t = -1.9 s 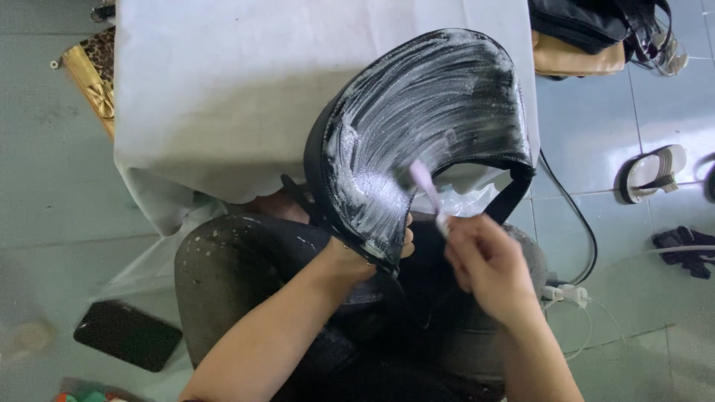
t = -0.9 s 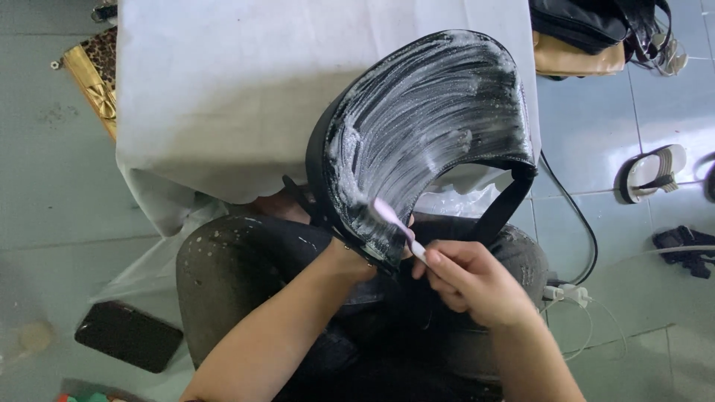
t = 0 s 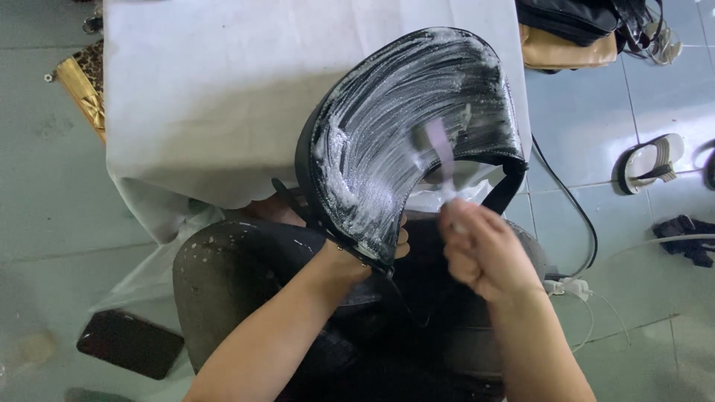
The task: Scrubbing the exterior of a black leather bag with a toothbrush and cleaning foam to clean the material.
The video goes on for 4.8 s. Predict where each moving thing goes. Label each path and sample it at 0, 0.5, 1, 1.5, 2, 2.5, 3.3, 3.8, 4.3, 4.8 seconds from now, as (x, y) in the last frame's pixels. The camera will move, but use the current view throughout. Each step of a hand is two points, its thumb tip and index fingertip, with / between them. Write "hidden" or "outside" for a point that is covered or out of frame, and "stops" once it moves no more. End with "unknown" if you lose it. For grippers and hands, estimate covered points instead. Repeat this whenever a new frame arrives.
pink and white toothbrush: (448, 179) (409, 209) (402, 223) (405, 220) (458, 189) (501, 176) (448, 183) (414, 208) (409, 213) (424, 188)
left hand: (370, 197)/(378, 207) (370, 196)/(374, 208) (372, 198)/(372, 211) (375, 195)/(371, 212) (372, 203)/(362, 219) (381, 211)/(365, 229) (384, 215)/(369, 231) (388, 219)/(378, 228) (392, 221)/(385, 224) (389, 231)/(385, 225)
right hand: (462, 203)/(448, 225) (436, 225)/(426, 248) (426, 233)/(418, 258) (429, 231)/(420, 255) (474, 210)/(455, 225) (494, 203)/(471, 216) (463, 198)/(448, 223) (432, 223)/(424, 254) (429, 221)/(426, 254) (447, 204)/(437, 236)

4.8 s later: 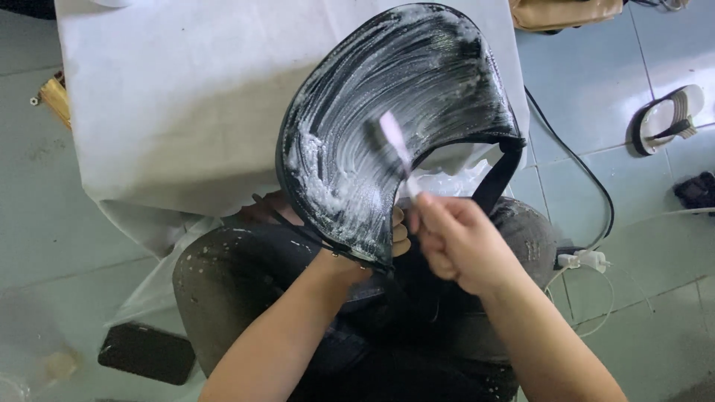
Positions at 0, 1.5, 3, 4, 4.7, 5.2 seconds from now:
pink and white toothbrush: (409, 175) (434, 179) (381, 169) (369, 199) (418, 143) (446, 163)
left hand: (381, 222)/(377, 216) (387, 228)/(387, 198) (369, 192)/(361, 209) (371, 199)/(366, 215) (377, 204)/(371, 217) (375, 204)/(371, 217)
right hand: (434, 190)/(426, 224) (464, 227)/(457, 187) (420, 211)/(395, 186) (419, 226)/(388, 195) (452, 197)/(432, 153) (460, 220)/(442, 187)

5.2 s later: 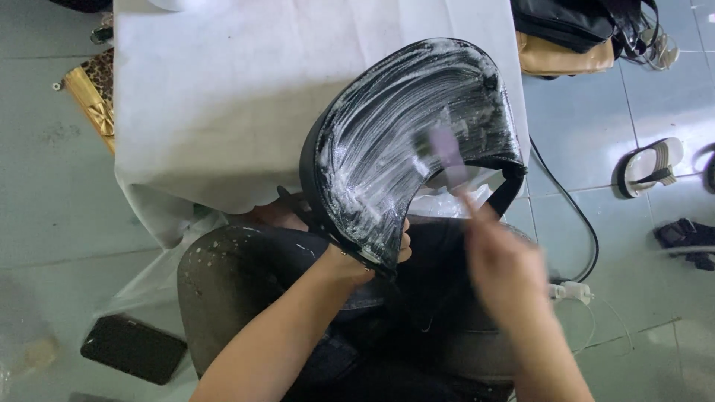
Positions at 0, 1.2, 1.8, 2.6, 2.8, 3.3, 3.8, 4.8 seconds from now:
pink and white toothbrush: (458, 183) (407, 236) (419, 227) (417, 264) (417, 254) (434, 191) (373, 209) (374, 228)
left hand: (385, 216)/(380, 228) (387, 219)/(385, 226) (372, 210)/(392, 213) (370, 198)/(382, 198) (370, 198)/(381, 197) (370, 199)/(381, 196) (372, 200)/(383, 196) (375, 205)/(386, 200)
right hand: (467, 237)/(452, 204) (440, 261)/(422, 243) (445, 259)/(427, 234) (450, 272)/(431, 259) (445, 271)/(426, 252) (461, 234)/(442, 213) (416, 244)/(393, 218) (411, 255)/(389, 229)

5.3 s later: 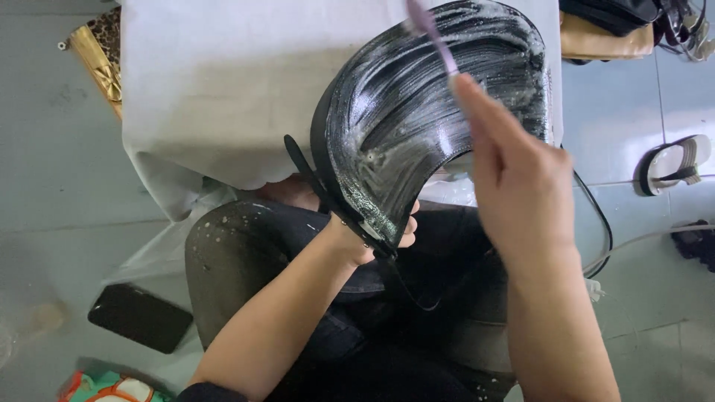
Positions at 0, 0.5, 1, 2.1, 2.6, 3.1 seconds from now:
pink and white toothbrush: (449, 63) (371, 169) (542, 68) (501, 176) (470, 185) (542, 166)
left hand: (394, 196)/(405, 189) (394, 196)/(405, 188) (395, 202)/(406, 192) (394, 207)/(406, 195) (403, 217)/(415, 205) (407, 223)/(420, 209)
right hand: (474, 130)/(463, 88) (426, 207)/(400, 166) (556, 121)/(548, 83) (503, 234)/(499, 195) (475, 241)/(472, 207) (519, 227)/(518, 203)

